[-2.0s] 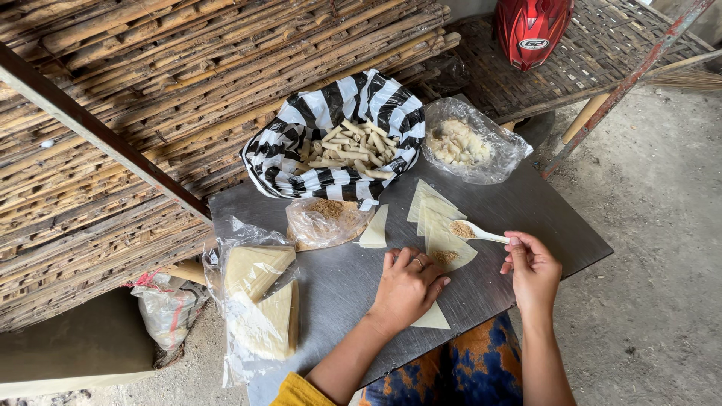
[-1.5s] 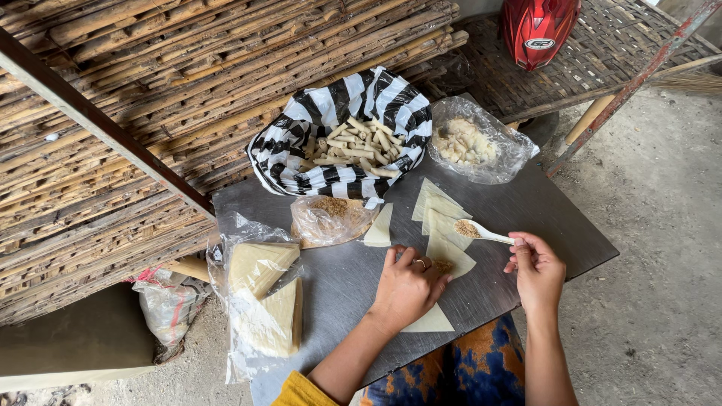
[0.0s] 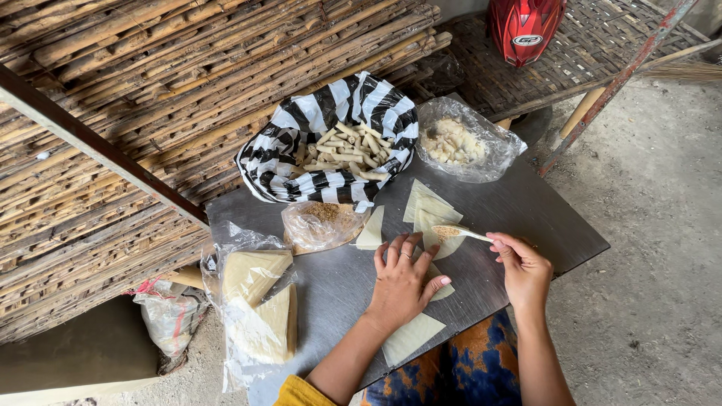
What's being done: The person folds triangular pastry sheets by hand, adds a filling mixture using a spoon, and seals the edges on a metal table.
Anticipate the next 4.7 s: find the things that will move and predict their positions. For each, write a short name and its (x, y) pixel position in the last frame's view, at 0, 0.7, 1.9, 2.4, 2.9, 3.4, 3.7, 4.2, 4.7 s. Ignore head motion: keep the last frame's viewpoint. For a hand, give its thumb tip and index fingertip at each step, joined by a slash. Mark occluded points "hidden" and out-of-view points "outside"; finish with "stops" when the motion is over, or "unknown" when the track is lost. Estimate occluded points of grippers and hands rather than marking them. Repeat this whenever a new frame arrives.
white plastic spoon: (464, 232) (468, 227) (450, 218) (418, 194) (333, 203) (333, 204) (340, 207) (386, 191) (447, 194)
triangular pastry sheet with filling: (442, 236) (444, 239) (461, 264) stops
triangular pastry sheet with filling: (435, 210) (435, 210) (435, 210) (435, 210) (435, 210) (435, 210) (411, 231) (413, 237) (403, 238)
left hand: (450, 280)/(434, 246) (454, 284)/(436, 251) (456, 300)/(451, 288) (421, 255)/(413, 232) (427, 266)/(410, 244) (431, 272)/(414, 244) (432, 273)/(414, 251) (429, 269)/(409, 250) (424, 257)/(399, 255)
right hand: (496, 240)/(492, 234) (503, 236)/(500, 228) (491, 231)/(478, 219) (459, 202)/(453, 192) (355, 210)/(344, 200) (361, 192)/(352, 191) (373, 192)/(364, 194) (430, 184)/(418, 181) (486, 193)/(476, 188)

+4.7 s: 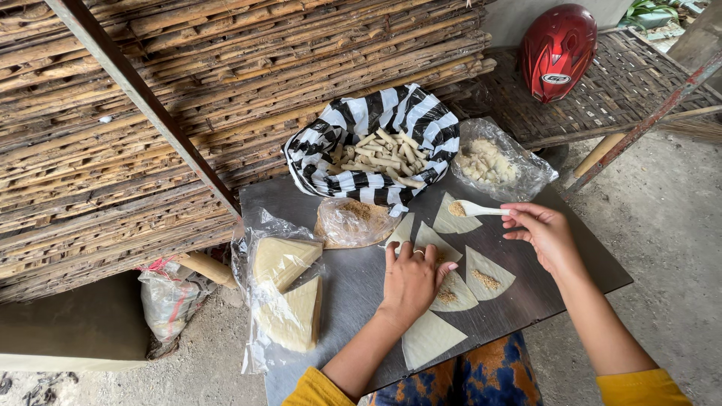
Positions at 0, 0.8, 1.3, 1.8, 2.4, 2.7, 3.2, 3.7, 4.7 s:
white plastic spoon: (476, 210) (477, 212) (471, 202) (370, 208) (384, 208) stops
triangular pastry sheet with filling: (450, 294) (450, 294) (450, 294) (450, 294) (450, 294) (450, 294) (450, 294) (450, 290) (446, 315)
plain triangular pastry sheet: (429, 338) (429, 338) (429, 338) (429, 338) (429, 338) (436, 333) (374, 312) (383, 306) (383, 306)
left hand: (456, 264)/(428, 261) (451, 261)/(424, 259) (448, 261)/(422, 260) (446, 265)/(423, 259) (434, 266)/(420, 260) (432, 319)/(406, 309) (370, 310)/(349, 301) (435, 298)/(418, 297) (441, 344)/(427, 327)
right hand: (515, 213)/(505, 208) (512, 216)/(503, 210) (511, 206)/(502, 200) (400, 212)/(387, 203) (486, 287)/(484, 282) (491, 308)/(491, 301) (485, 313)/(485, 304) (486, 313)/(483, 302) (464, 329)/(472, 312)

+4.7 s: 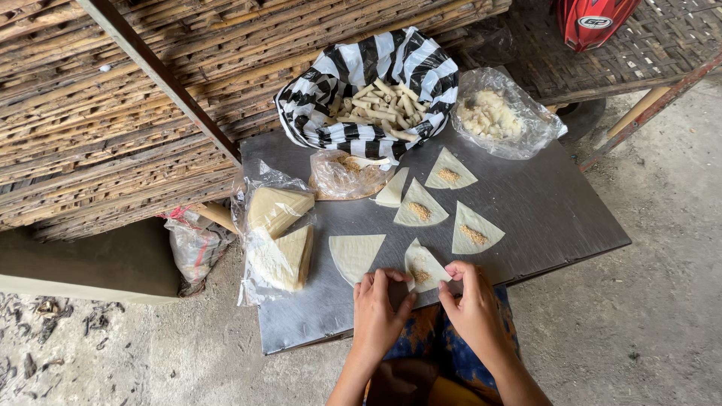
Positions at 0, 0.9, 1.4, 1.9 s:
left hand: (412, 297)/(399, 280) (407, 274)/(401, 272) stops
right hand: (440, 285)/(449, 269) (418, 277)/(418, 260) (425, 283)/(428, 269) (426, 273)/(425, 267)

